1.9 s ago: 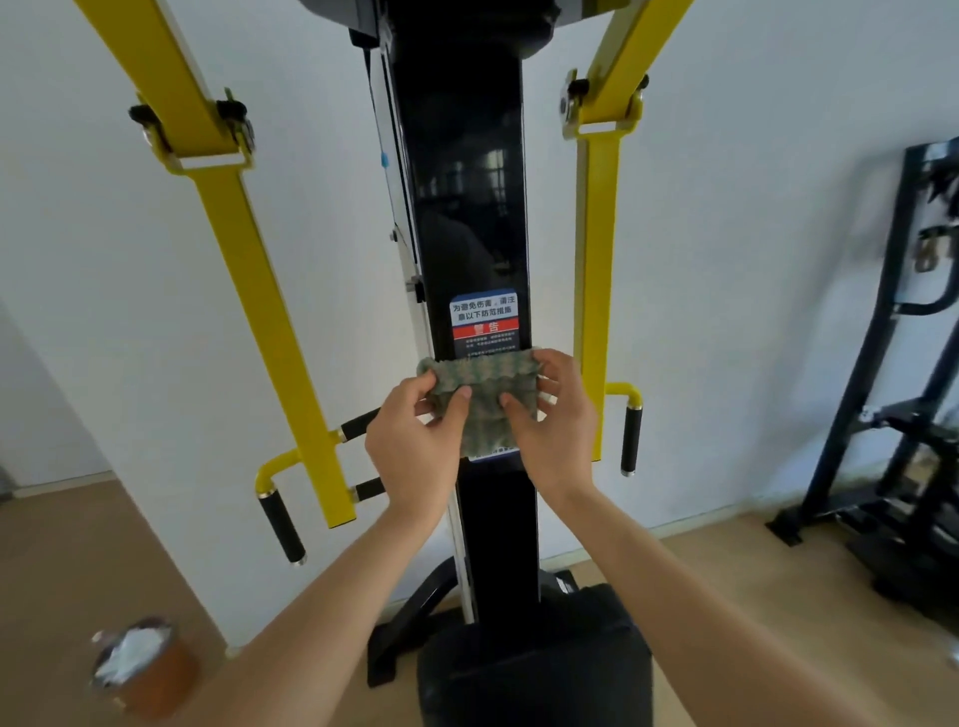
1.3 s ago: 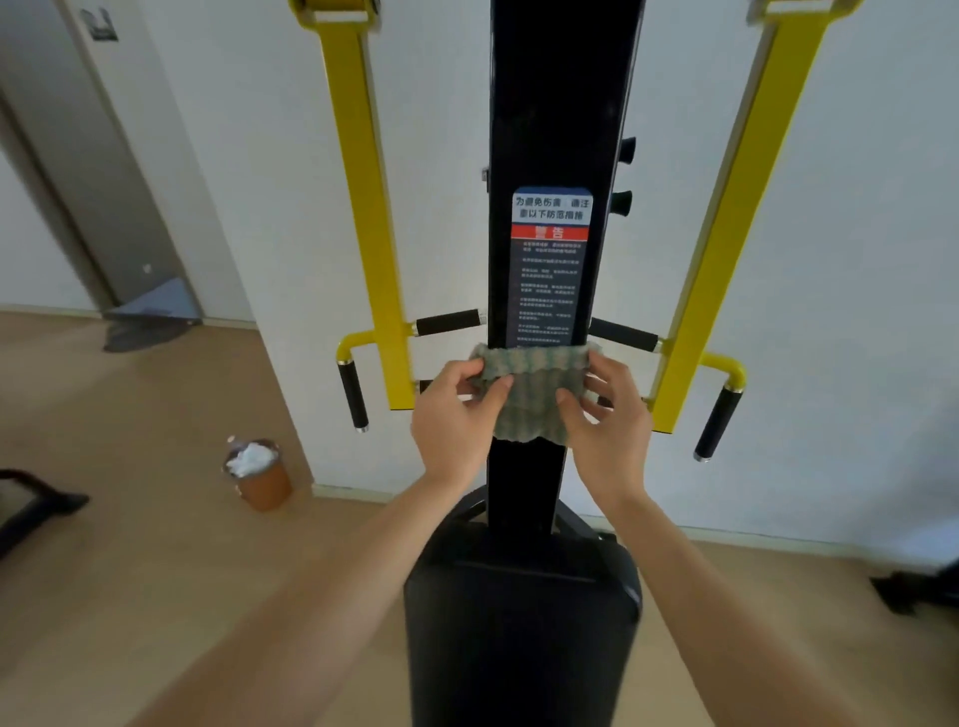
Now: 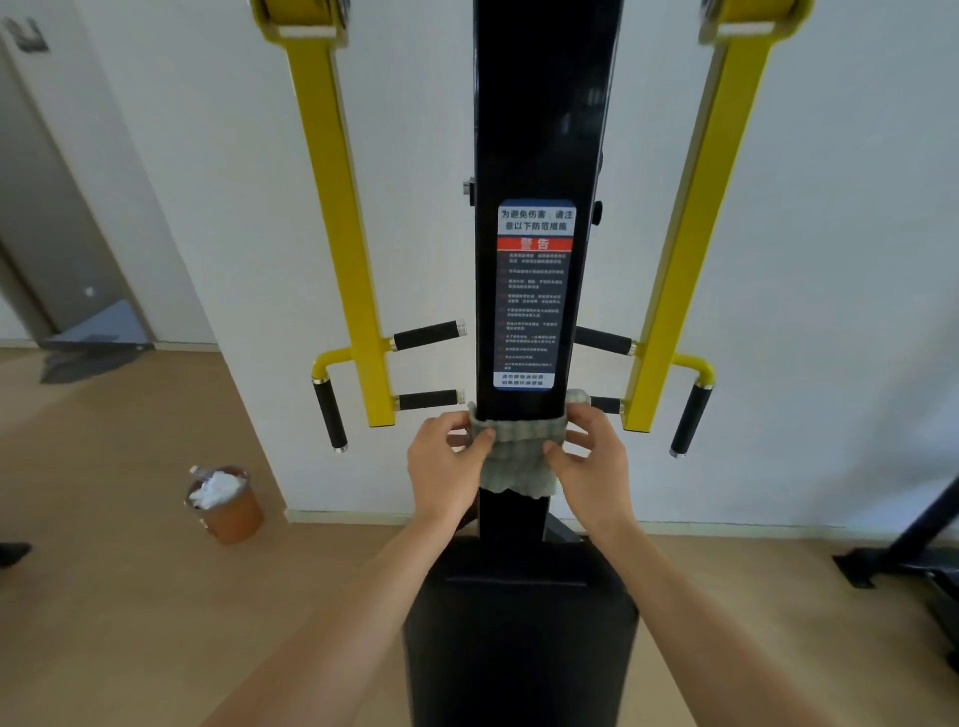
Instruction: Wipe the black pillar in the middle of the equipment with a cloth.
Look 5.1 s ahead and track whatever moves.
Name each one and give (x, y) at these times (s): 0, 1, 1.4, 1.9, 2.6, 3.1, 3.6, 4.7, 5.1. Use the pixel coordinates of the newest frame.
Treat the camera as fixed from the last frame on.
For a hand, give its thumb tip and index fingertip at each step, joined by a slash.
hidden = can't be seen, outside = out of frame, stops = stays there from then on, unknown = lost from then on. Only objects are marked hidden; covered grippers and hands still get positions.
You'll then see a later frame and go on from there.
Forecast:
green striped cloth: (518, 454) (537, 188) (545, 57) (529, 309) (510, 513) (546, 506) (574, 413) (586, 216) (587, 310)
left hand: (490, 426)/(478, 418) (487, 116)/(480, 97) outside (495, 267)/(488, 266) (501, 525)/(498, 513) (528, 502)/(520, 503) (553, 398)/(548, 385) (571, 183)/(555, 172) (583, 270)/(580, 268)
right hand: (550, 442)/(563, 406) (591, 166)/(613, 93) (610, 12)/outside (572, 288)/(590, 248) (529, 529)/(524, 527) (577, 518)/(572, 514) (587, 406)/(578, 384) (594, 192)/(584, 177) (596, 289)/(590, 295)

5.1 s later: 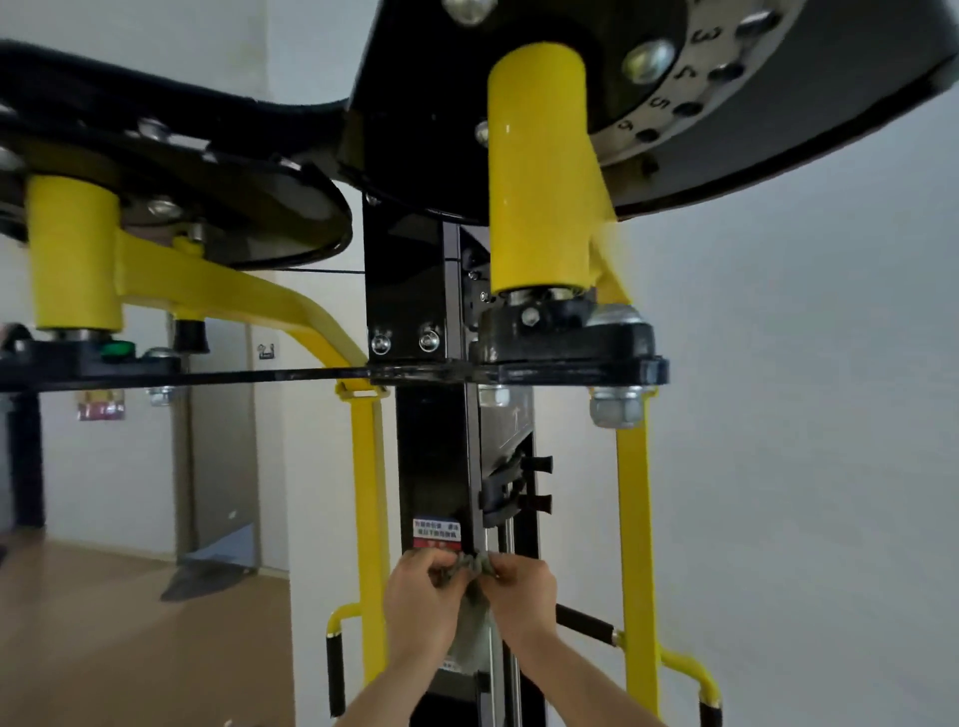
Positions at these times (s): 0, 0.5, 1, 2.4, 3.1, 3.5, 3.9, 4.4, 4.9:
green striped cloth: (470, 600) (472, 515) (472, 497) (474, 431) (483, 574) (494, 670) outside outside outside
left hand: (467, 566)/(462, 565) (461, 484)/(447, 480) (470, 472)/(456, 460) (472, 404)/(460, 397) (474, 547)/(466, 537) (476, 656)/(460, 658) (476, 714)/(467, 711) outside outside
right hand: (489, 580)/(473, 587) (481, 488)/(478, 463) (471, 484)/(470, 455) (479, 415)/(474, 379) (486, 555)/(476, 520) (499, 637)/(477, 604) (492, 704)/(471, 685) outside outside

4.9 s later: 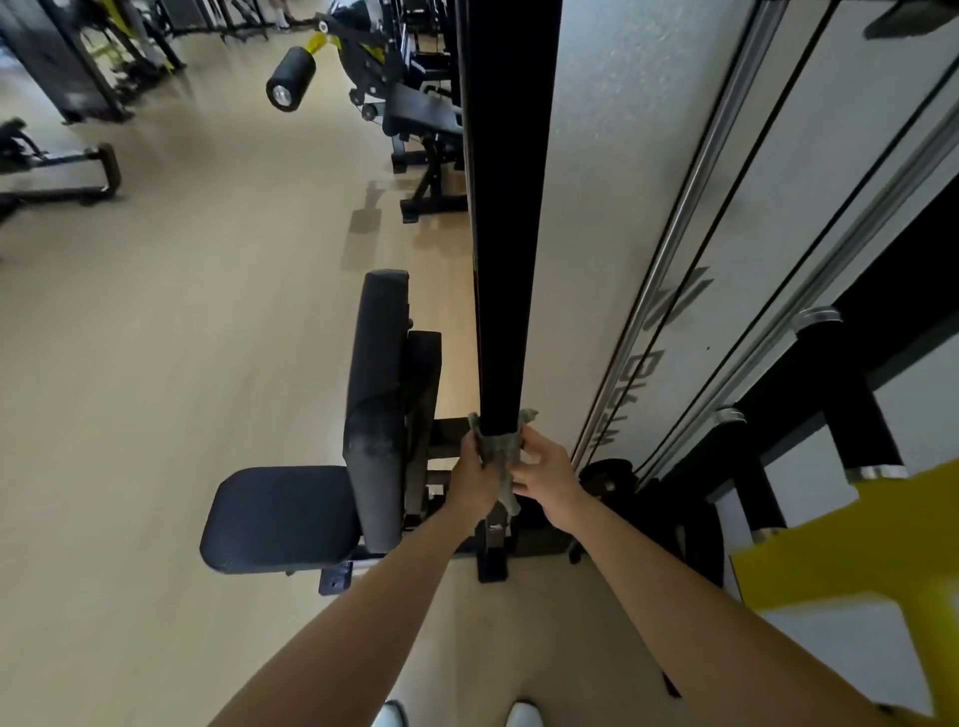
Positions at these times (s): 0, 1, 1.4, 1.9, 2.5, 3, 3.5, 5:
green striped cloth: (502, 457) (449, 372) (443, 361) (444, 362) (440, 411) (437, 434) (451, 441) (444, 471)
left hand: (499, 458)/(486, 434) (421, 339)/(447, 335) (425, 352)/(435, 347) (406, 351)/(422, 337) (394, 374)/(414, 345) stops
right hand: (504, 463)/(504, 423) (445, 421)/(456, 375) (428, 410)/(458, 359) (433, 394)/(449, 365) (436, 427)/(449, 410) (423, 448)/(426, 434) (443, 464)/(457, 442) (465, 466)/(454, 461)

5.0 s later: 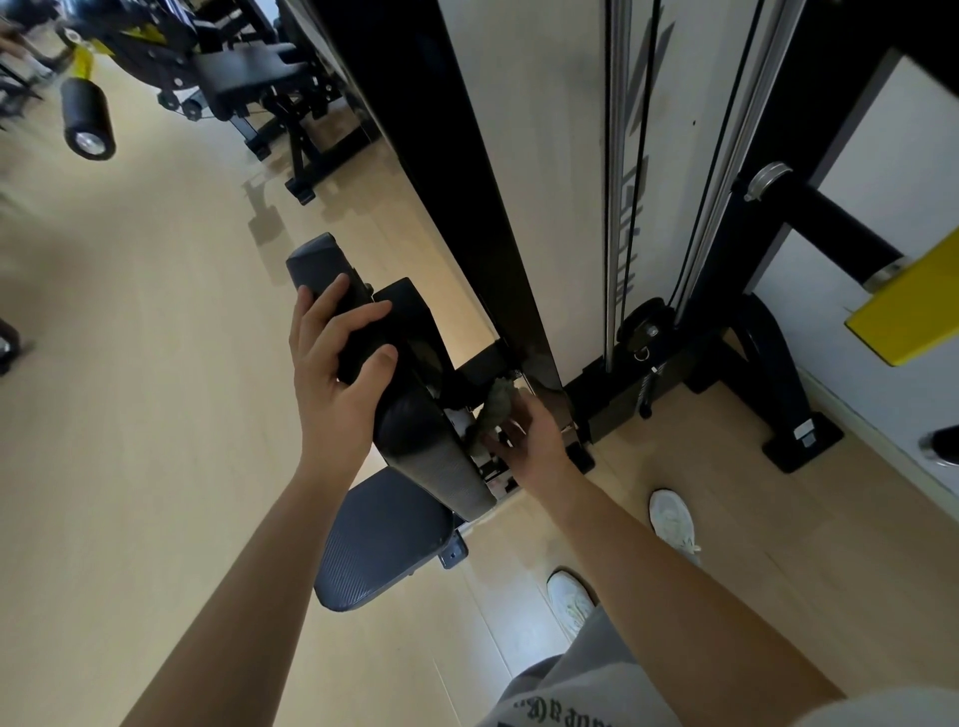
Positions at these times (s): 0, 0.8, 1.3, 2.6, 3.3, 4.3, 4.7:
green striped cloth: (494, 412) (508, 403) (503, 421) (533, 375) (474, 291) hidden hidden
left hand: (387, 349)/(388, 308) (383, 351)/(388, 308) (383, 351)/(388, 309) (384, 348)/(386, 307) (471, 316)/(452, 268) outside unknown
right hand: (512, 395)/(498, 397) (534, 378)/(508, 376) (522, 409)/(509, 412) (535, 381)/(536, 363) (507, 300)/(485, 262) unknown

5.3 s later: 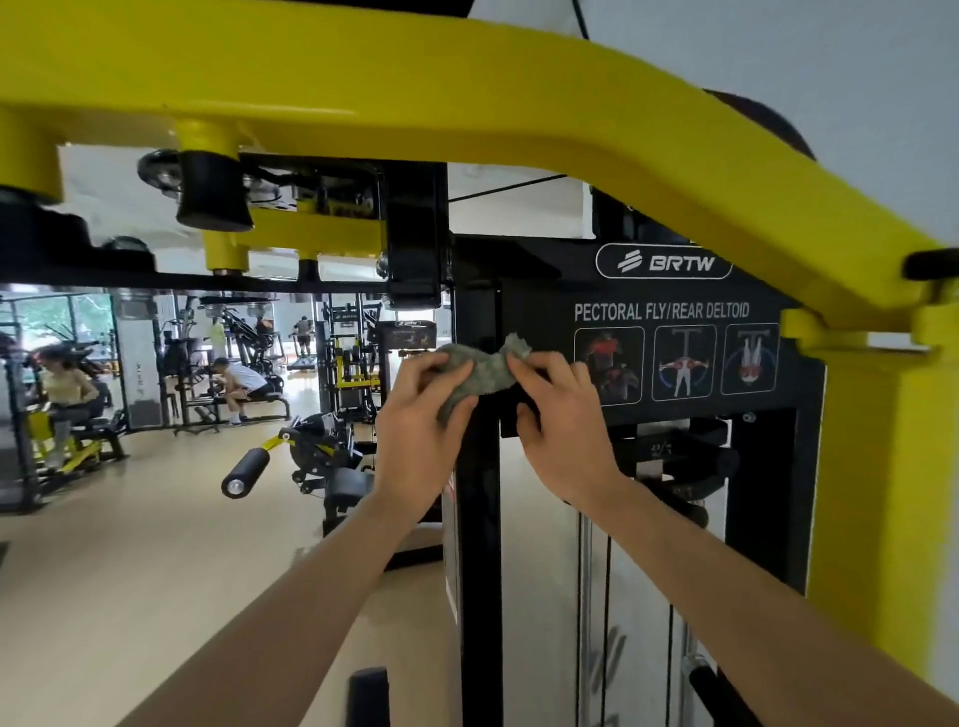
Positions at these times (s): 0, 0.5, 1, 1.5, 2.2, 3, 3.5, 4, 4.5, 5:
green striped cloth: (482, 372) (455, 430) (486, 362) (467, 433) (466, 428) (478, 585) outside outside outside outside
left hand: (463, 401)/(459, 362) (458, 421)/(455, 412) (460, 321)/(452, 310) (465, 416)/(451, 383) (450, 388)/(451, 385) (455, 582)/(450, 569) outside outside outside outside
right hand: (526, 408)/(514, 352) (510, 412)/(502, 404) (520, 338)/(534, 292) (496, 399)/(485, 375) (485, 381)/(479, 362) (492, 566)/(498, 529) outside/(503, 719) outside outside outside

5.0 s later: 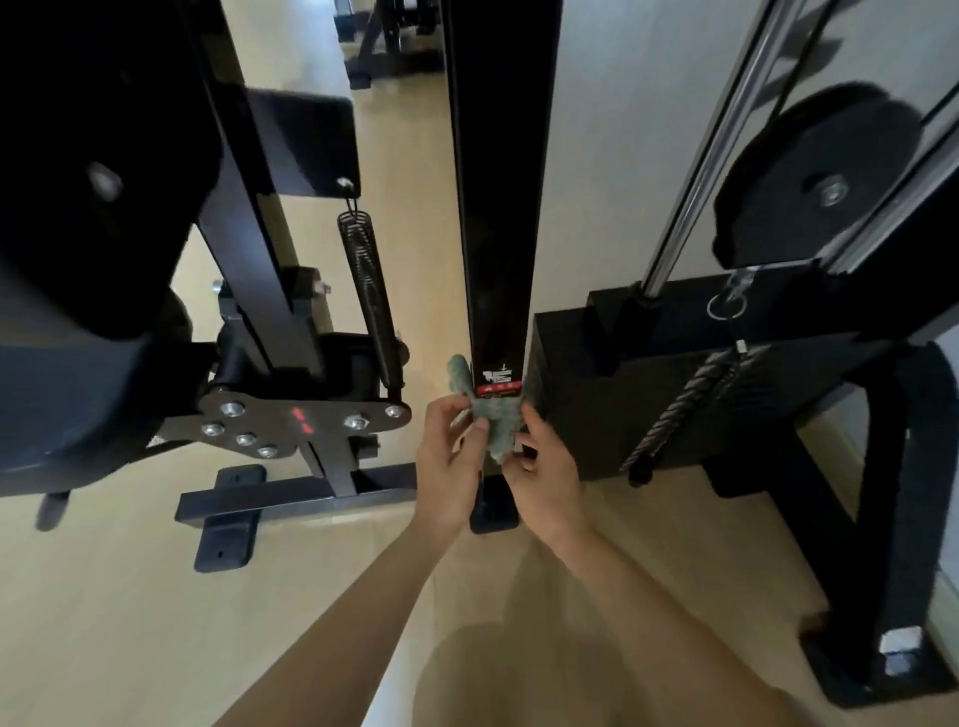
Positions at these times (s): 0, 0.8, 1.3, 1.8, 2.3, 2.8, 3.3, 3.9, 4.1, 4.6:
green striped cloth: (494, 417) (489, 479) (490, 479) (492, 445) (458, 422) (317, 409) (352, 433) (306, 437) (324, 433) (310, 436)
left hand: (479, 419)/(474, 405) (488, 484)/(479, 480) (486, 477)/(476, 468) (477, 444)/(472, 435) (445, 426)/(444, 416) (306, 421)/(292, 397) (333, 447)/(325, 437) (303, 436)/(272, 426) (326, 430)/(279, 419) (297, 435)/(277, 426)
right hand: (497, 453)/(512, 398) (496, 477)/(489, 460) (497, 482)/(495, 457) (508, 435)/(516, 423) (474, 428)/(481, 412) (347, 423)/(344, 400) (388, 429)/(380, 422) (357, 443)/(338, 426) (388, 430)/(383, 409) (400, 413)/(410, 400)

